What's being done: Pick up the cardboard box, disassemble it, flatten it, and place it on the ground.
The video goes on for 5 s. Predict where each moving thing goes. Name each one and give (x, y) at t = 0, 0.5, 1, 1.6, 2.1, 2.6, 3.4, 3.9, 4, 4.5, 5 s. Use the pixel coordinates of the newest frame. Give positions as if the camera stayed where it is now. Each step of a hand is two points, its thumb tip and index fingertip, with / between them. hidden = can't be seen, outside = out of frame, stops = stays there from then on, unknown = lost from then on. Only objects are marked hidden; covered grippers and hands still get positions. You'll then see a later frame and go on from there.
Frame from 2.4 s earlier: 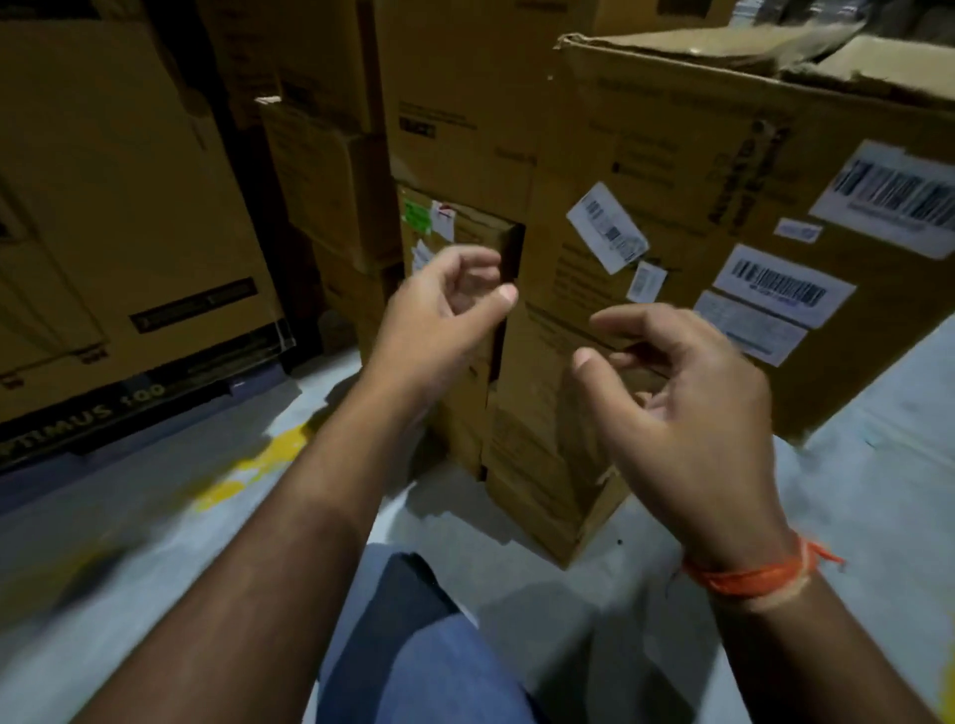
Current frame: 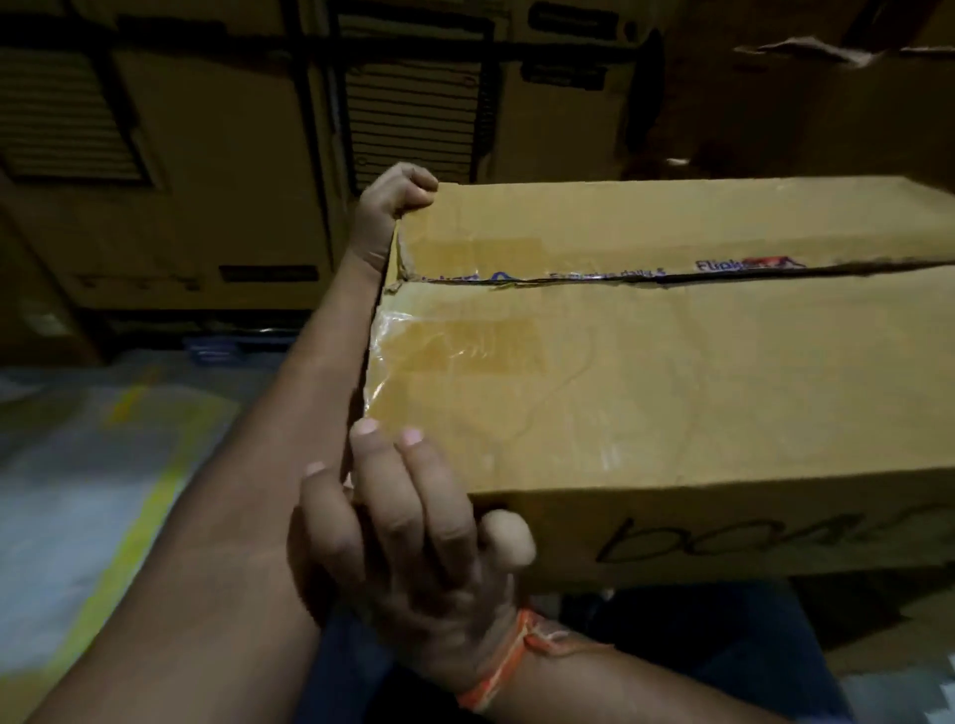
large boAt cardboard box with printed tape: hidden hidden hidden (463, 423) (458, 428) (486, 448) (491, 448) (472, 442) (472, 437) (440, 425) (472, 420)

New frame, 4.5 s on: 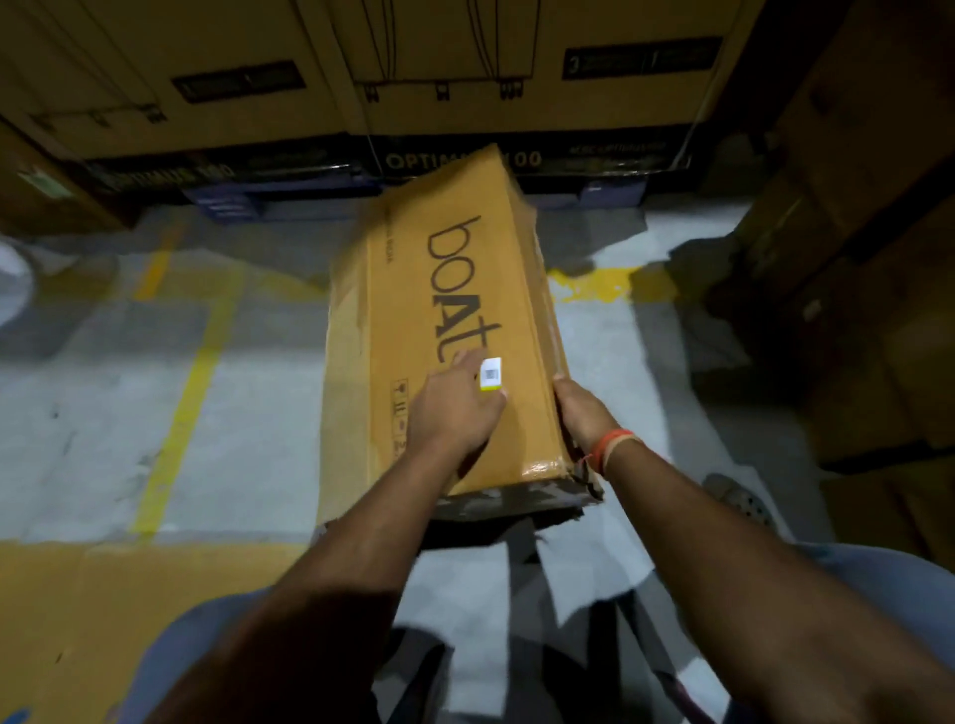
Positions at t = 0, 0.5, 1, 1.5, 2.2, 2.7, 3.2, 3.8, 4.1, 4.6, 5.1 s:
large boAt cardboard box with printed tape: (448, 340) (500, 329) (483, 358) (509, 376) (499, 371) (501, 366) (525, 372) (543, 366) (544, 391) (547, 407) (540, 407)
left hand: (503, 390)/(485, 358) (474, 373)/(430, 390) (542, 388)/(507, 378) (482, 420)/(446, 388) (487, 433)/(450, 384) (498, 425)/(472, 387) (493, 433)/(470, 396) (466, 372)/(456, 387) (500, 514)/(487, 451) (487, 541)/(488, 523) (530, 424)/(524, 378)
right hand: (550, 368)/(537, 394) (585, 362)/(583, 369) (599, 413)/(599, 433) (609, 419)/(663, 419) (521, 420)/(533, 369) (551, 414)/(575, 392) (601, 444)/(640, 416) (593, 368)/(604, 390) (597, 531)/(602, 459) (588, 560)/(589, 521) (539, 434)/(550, 372)

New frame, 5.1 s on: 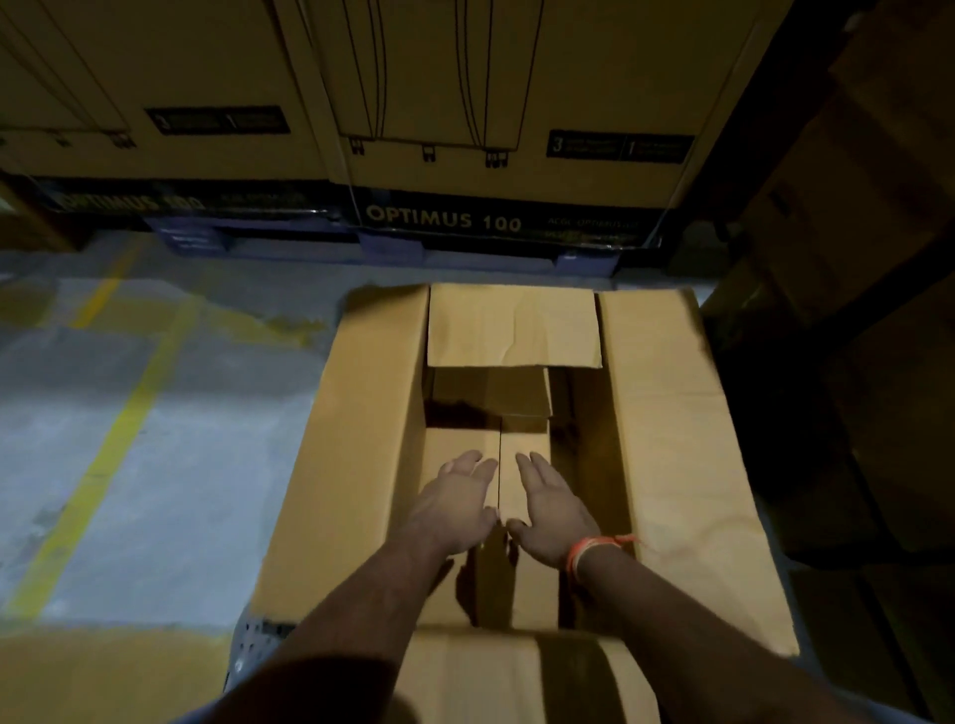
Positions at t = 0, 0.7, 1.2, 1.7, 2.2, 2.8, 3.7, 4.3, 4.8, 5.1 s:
large boAt cardboard box with printed tape: (510, 485) (510, 427) (507, 438) (528, 471) (533, 450) (554, 407) (564, 404) (530, 437) (519, 423) (512, 428)
left hand: (498, 505)/(494, 451) (473, 346)/(466, 293) (457, 345)/(440, 273) (401, 472)/(386, 486) (376, 425)/(364, 444) (370, 385)/(365, 407) (366, 364)/(362, 389) (373, 388)/(362, 402) (388, 362)/(386, 374) (440, 382)/(406, 359)
right hand: (508, 517)/(522, 447) (523, 352)/(543, 287) (525, 339)/(532, 273) (508, 614)/(513, 537) (429, 540)/(428, 489) (447, 472)/(451, 423) (460, 508)/(469, 486) (600, 511)/(624, 418) (653, 509)/(639, 474) (643, 534)/(631, 470)

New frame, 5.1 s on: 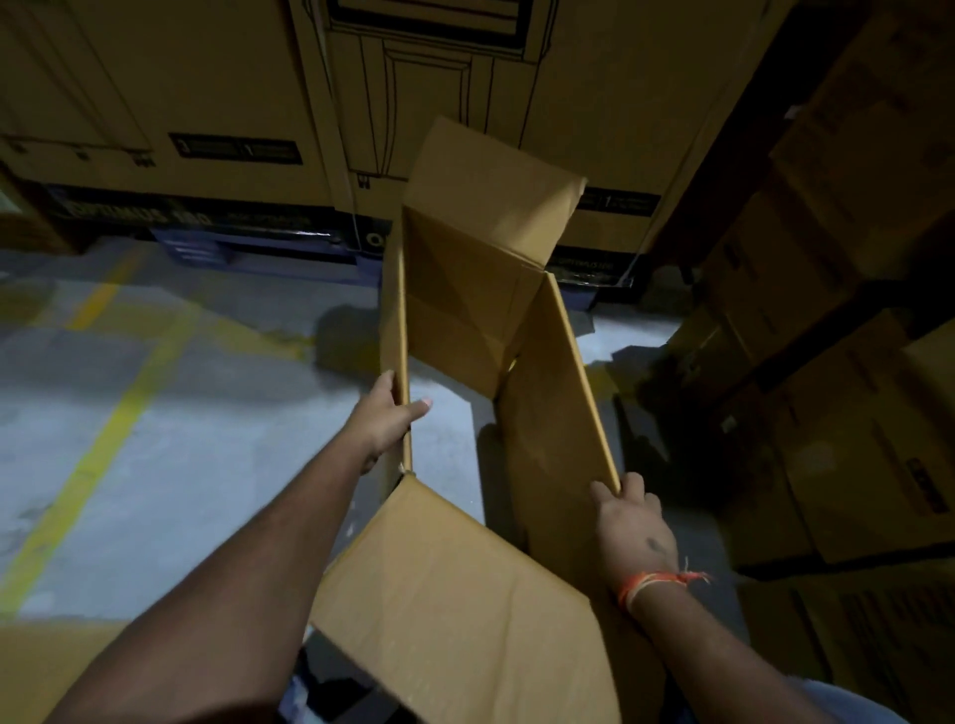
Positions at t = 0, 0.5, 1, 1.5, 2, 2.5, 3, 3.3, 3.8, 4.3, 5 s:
large boAt cardboard box with printed tape: (492, 440) (471, 466) (453, 496) (433, 494) (446, 494) (459, 512) (445, 517) (481, 496) (461, 495) (453, 486) (451, 477)
left hand: (431, 397)/(400, 375) (436, 506)/(401, 493) (432, 522)/(381, 443) (430, 519)/(389, 436) (404, 535)/(389, 443) (399, 521)/(381, 449) (489, 466)/(395, 392) (486, 476)/(474, 378) (371, 478)/(350, 399) (382, 516)/(369, 489) (353, 482)/(345, 484)
right hand: (601, 537)/(594, 481) (603, 550)/(581, 477) (540, 575)/(544, 570) (531, 537)/(556, 552) (575, 515)/(602, 523) (568, 539)/(600, 557) (512, 624)/(502, 618) (509, 614)/(524, 581) (458, 574)/(478, 538) (544, 550)/(557, 543) (552, 523)/(571, 538)

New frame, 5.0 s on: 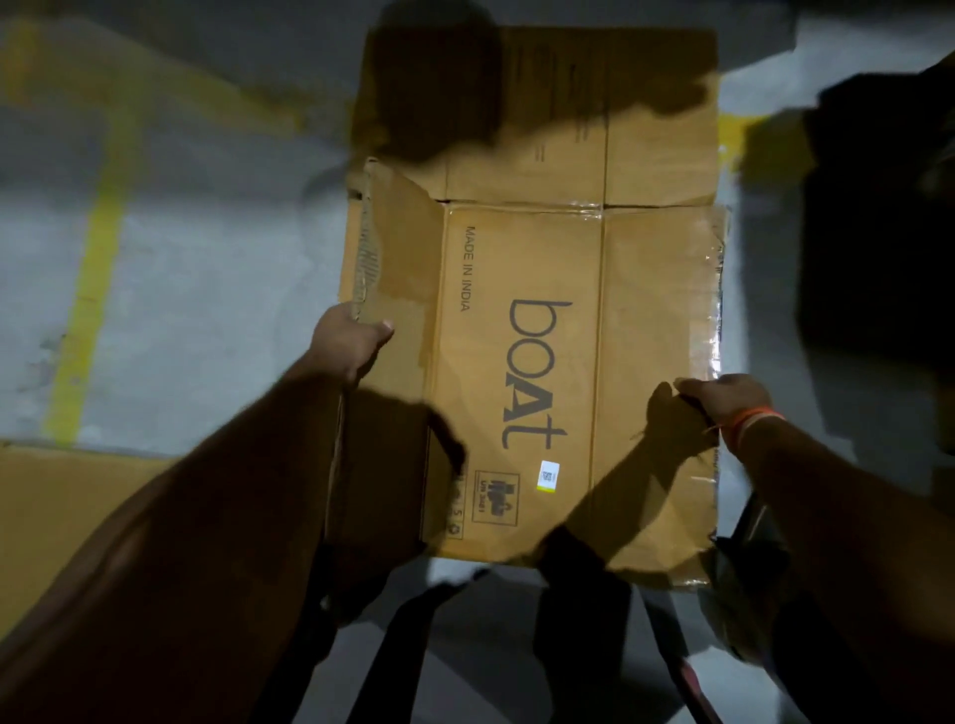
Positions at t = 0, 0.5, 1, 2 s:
large boAt cardboard box with printed tape: (530, 313) (493, 329) (83, 415) outside
left hand: (389, 320)/(381, 321) (342, 304)/(337, 312) outside outside
right hand: (676, 379)/(698, 398) (656, 372)/(671, 346) (293, 324)/(297, 281) outside

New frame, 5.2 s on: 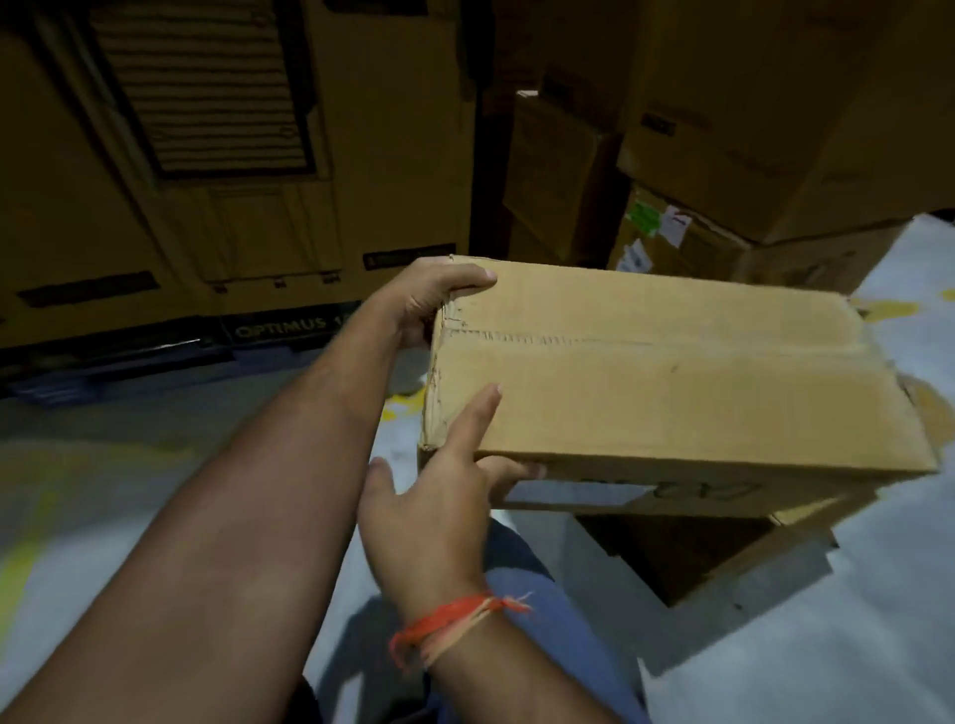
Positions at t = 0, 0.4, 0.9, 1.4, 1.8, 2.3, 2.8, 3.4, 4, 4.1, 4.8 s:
small narrow boAt cardboard box: (664, 381) (397, 426) (325, 410) (380, 497) (372, 517) (372, 499) (374, 498) (363, 494) (342, 485) (346, 492) (408, 464)
left hand: (498, 286)/(491, 290) (291, 339)/(288, 338) (235, 469)/(229, 479) (373, 597)/(339, 566) (340, 583)/(318, 561) (358, 530)/(338, 506) (356, 530)/(316, 534) (339, 532)/(309, 530) (356, 491)/(309, 512) (386, 485)/(354, 494) (364, 508)/(357, 457)
right hand: (378, 459)/(493, 382) (164, 551)/(276, 446) (326, 549)/(334, 466) (384, 593)/(379, 537) (396, 561)/(390, 524) (423, 532)/(419, 495) (375, 530)/(407, 478) (389, 510)/(421, 475) (387, 509)/(420, 495) (410, 487)/(432, 499) (425, 505)/(464, 453)

